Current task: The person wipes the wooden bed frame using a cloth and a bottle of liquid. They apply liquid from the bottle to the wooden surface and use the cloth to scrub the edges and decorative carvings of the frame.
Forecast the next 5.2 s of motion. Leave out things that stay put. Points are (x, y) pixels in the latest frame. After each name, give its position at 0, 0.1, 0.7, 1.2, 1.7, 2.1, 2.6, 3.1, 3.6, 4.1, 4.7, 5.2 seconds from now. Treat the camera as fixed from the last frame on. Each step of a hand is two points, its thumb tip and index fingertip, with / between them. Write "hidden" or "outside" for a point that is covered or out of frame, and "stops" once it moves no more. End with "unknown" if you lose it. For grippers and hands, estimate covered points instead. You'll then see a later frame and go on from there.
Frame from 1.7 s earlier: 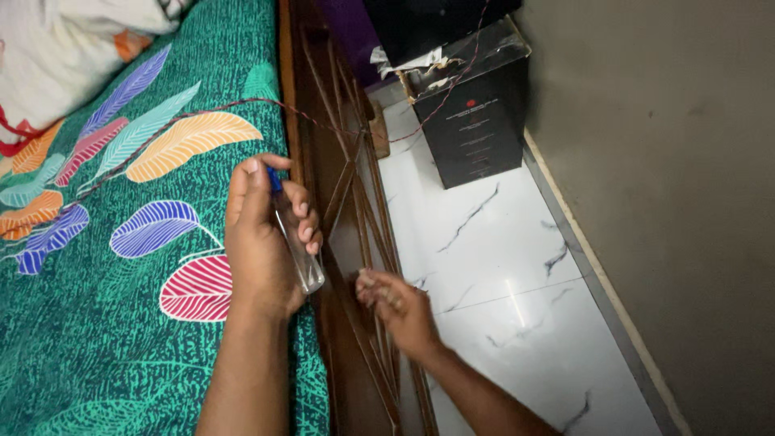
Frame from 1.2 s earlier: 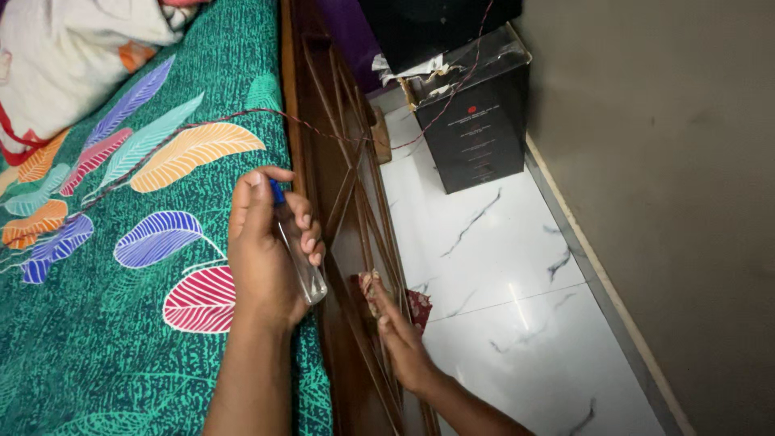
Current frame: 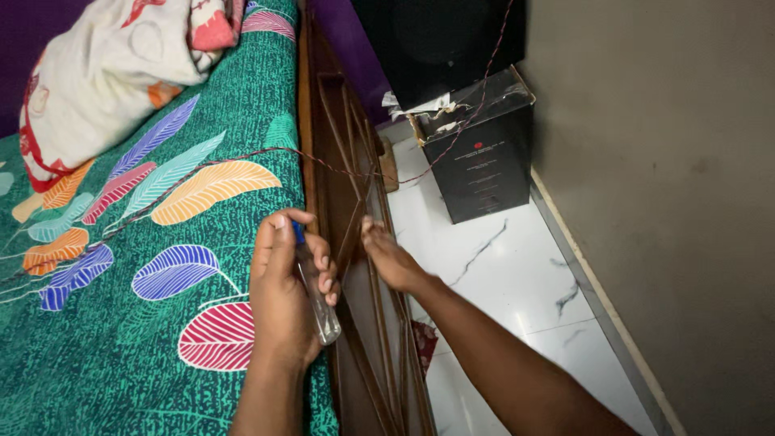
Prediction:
clear bottle with blue cap: (314, 285) (314, 285) (313, 281) (316, 281) (319, 280) (322, 280) (323, 273) (318, 276) (320, 279) (314, 281) (332, 300) (348, 290)
beige and red floral cloth: (371, 228) (374, 247) (396, 311) (408, 304) (380, 221) (427, 339) (422, 318) (423, 317) (411, 335) (409, 344) (437, 335) (447, 325)
left hand: (277, 218)/(307, 221) (278, 216)/(309, 220) (276, 215)/(304, 218) (276, 217)/(305, 219) (283, 216)/(311, 221) (287, 216)/(314, 220) (285, 212)/(311, 215) (278, 213)/(307, 216) (285, 216)/(312, 218) (285, 232)/(315, 230) (331, 260)/(342, 264) (335, 228)/(360, 266)
right hand: (368, 238)/(367, 227) (373, 261)/(371, 245) (396, 347)/(381, 325) (397, 316)/(399, 294) (383, 226)/(374, 216) (425, 363)/(420, 345) (410, 323)/(409, 313) (409, 316)/(426, 299) (420, 327)/(417, 308) (408, 346)/(405, 333) (448, 319)/(439, 310) (468, 308)/(448, 287)

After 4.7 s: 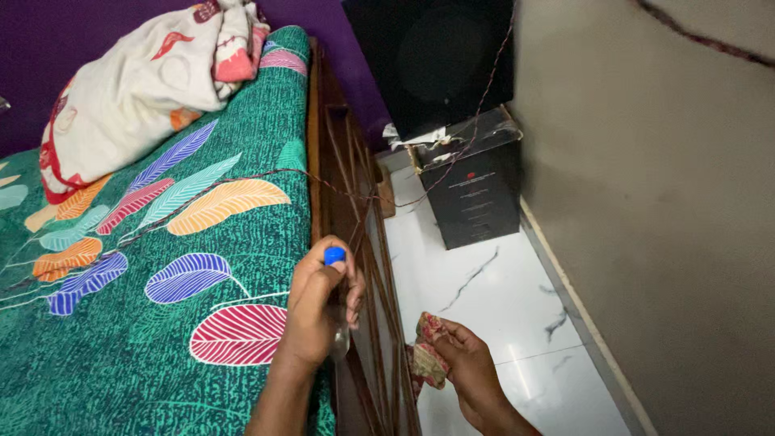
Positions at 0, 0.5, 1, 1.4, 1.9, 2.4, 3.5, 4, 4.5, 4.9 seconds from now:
clear bottle with blue cap: (338, 303) (352, 294) (433, 294) (447, 314) (404, 306) (325, 289) (309, 289) (277, 295) (278, 302) (279, 292)
beige and red floral cloth: (427, 351) (437, 335) (463, 326) (470, 342) (489, 319) (442, 327) (319, 218) (319, 214) (323, 215) (343, 259)
left hand: (339, 268)/(347, 273) (344, 240)/(363, 275) (446, 301)/(427, 315) (455, 314)/(430, 341) (390, 249)/(433, 294) (275, 230)/(332, 259) (256, 237)/(297, 257) (206, 255)/(260, 268) (206, 258)/(258, 273) (207, 245)/(264, 261)
right hand: (438, 335)/(430, 327) (456, 319)/(438, 301) (484, 307)/(459, 299) (488, 320)/(462, 309) (516, 298)/(485, 286) (458, 309)/(440, 296) (326, 255)/(318, 229) (307, 232)/(303, 206) (316, 239)/(315, 216) (340, 284)/(336, 258)

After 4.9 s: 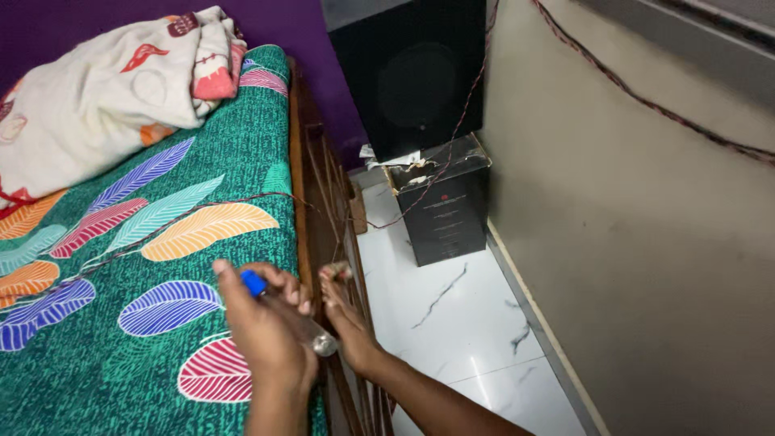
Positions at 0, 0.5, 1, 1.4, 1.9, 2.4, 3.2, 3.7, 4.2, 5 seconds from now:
clear bottle with blue cap: (288, 314) (304, 311) (251, 280) (284, 255) (296, 249) (294, 245) (301, 249) stops
beige and red floral cloth: (335, 275) (345, 319) (374, 316) (407, 295) (339, 283) (346, 293) (344, 271) (345, 247) (345, 250) (335, 267)
left hand: (213, 268)/(272, 282) (250, 250)/(294, 278) (194, 201)/(245, 242) (235, 189)/(279, 227) (252, 193)/(290, 222) (250, 190)/(290, 220) (254, 195)/(295, 224) (258, 196)/(297, 227) stops
right hand: (333, 300)/(327, 273) (326, 325)/(318, 302) (375, 307)/(364, 297) (413, 270)/(404, 269) (336, 275)/(338, 262) (351, 282)/(344, 280) (334, 288)/(336, 263) (349, 252)/(354, 232) (342, 255)/(354, 240) (337, 277)/(331, 266)

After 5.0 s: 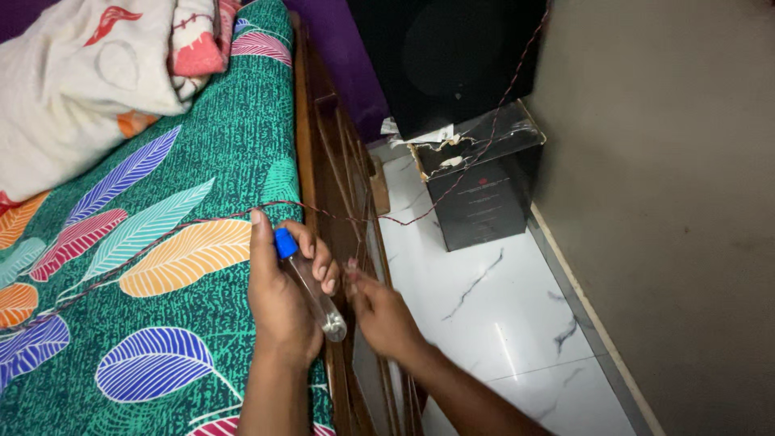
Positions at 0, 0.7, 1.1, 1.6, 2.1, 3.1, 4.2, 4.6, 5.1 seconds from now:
clear bottle with blue cap: (310, 285) (299, 278) (295, 278) (300, 278) (306, 274) (319, 271) (338, 272) stops
beige and red floral cloth: (352, 276) (345, 325) (338, 289) (386, 292) (375, 277) (405, 313) (411, 321) (409, 308) (396, 303)
left hand: (250, 215)/(302, 250) (229, 220)/(287, 250) (226, 218)/(283, 247) (235, 214)/(287, 250) (240, 209)/(294, 247) (256, 202)/(309, 241) (284, 194)/(329, 240) (289, 194)/(335, 239) (292, 193)/(334, 238)
right hand: (355, 289)/(347, 274) (354, 349)/(348, 320) (346, 328)/(338, 325) (394, 321)/(382, 291) (375, 306)/(378, 275) (403, 329)/(406, 306) (408, 345)/(410, 320) (407, 328)/(407, 303) (402, 333)/(394, 298)

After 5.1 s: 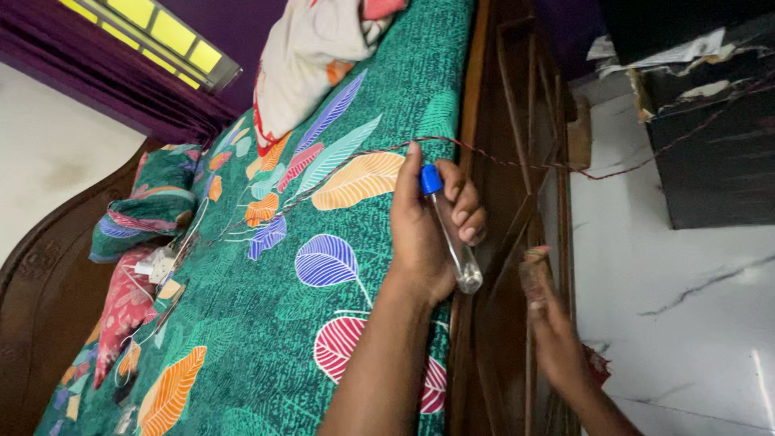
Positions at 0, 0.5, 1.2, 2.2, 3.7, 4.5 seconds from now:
clear bottle with blue cap: (451, 229) (456, 229) (455, 232) (457, 238) (471, 235) (475, 231)
beige and red floral cloth: (535, 271) (500, 217) (514, 216) (524, 208) (555, 270) (560, 250)
left hand: (410, 145)/(447, 193) (415, 143)/(453, 194) (415, 149)/(452, 198) (413, 157)/(451, 203) (427, 170)/(471, 199) (456, 179)/(478, 186)
right hand: (535, 305)/(536, 265) (496, 268)/(504, 224) (510, 254)/(517, 218) (527, 241)/(529, 209) (551, 283)/(558, 263) (562, 259)/(561, 243)

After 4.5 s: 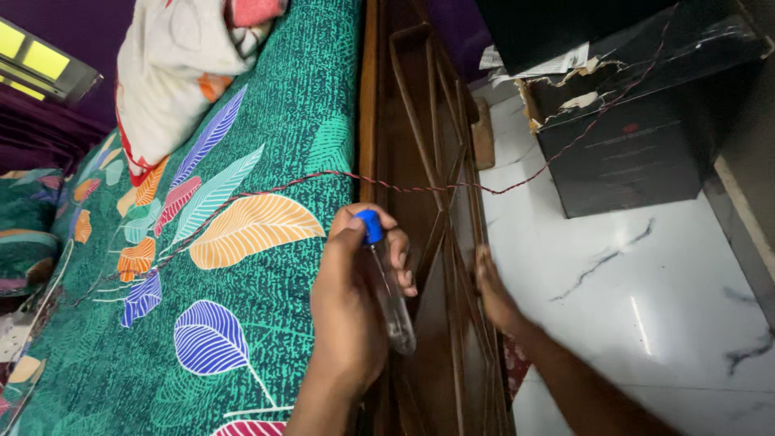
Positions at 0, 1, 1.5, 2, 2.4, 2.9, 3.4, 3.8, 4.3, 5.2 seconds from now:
clear bottle with blue cap: (386, 282) (388, 289) (388, 287) (384, 288) (395, 284) (395, 270) (393, 271) (382, 279) (355, 308) (362, 258)
beige and red floral cloth: (482, 257) hidden hidden hidden hidden hidden hidden hidden (460, 310) (482, 318)
left hand: (356, 221)/(385, 225) (361, 227)/(393, 228) (359, 225)/(392, 229) (356, 225)/(387, 231) (367, 222)/(399, 227) (364, 214)/(399, 218) (363, 207)/(396, 214) (345, 215)/(380, 220) (343, 260)/(367, 256) (346, 277)/(384, 279)
right hand: (485, 266)/(483, 248) (457, 328)/(453, 275) (458, 303)/(453, 254) (479, 384)/(477, 334) (472, 297)/(473, 259) outside/(501, 428) outside/(491, 384) (443, 433)/(445, 373) (465, 324)/(461, 287) (499, 334)/(484, 262)

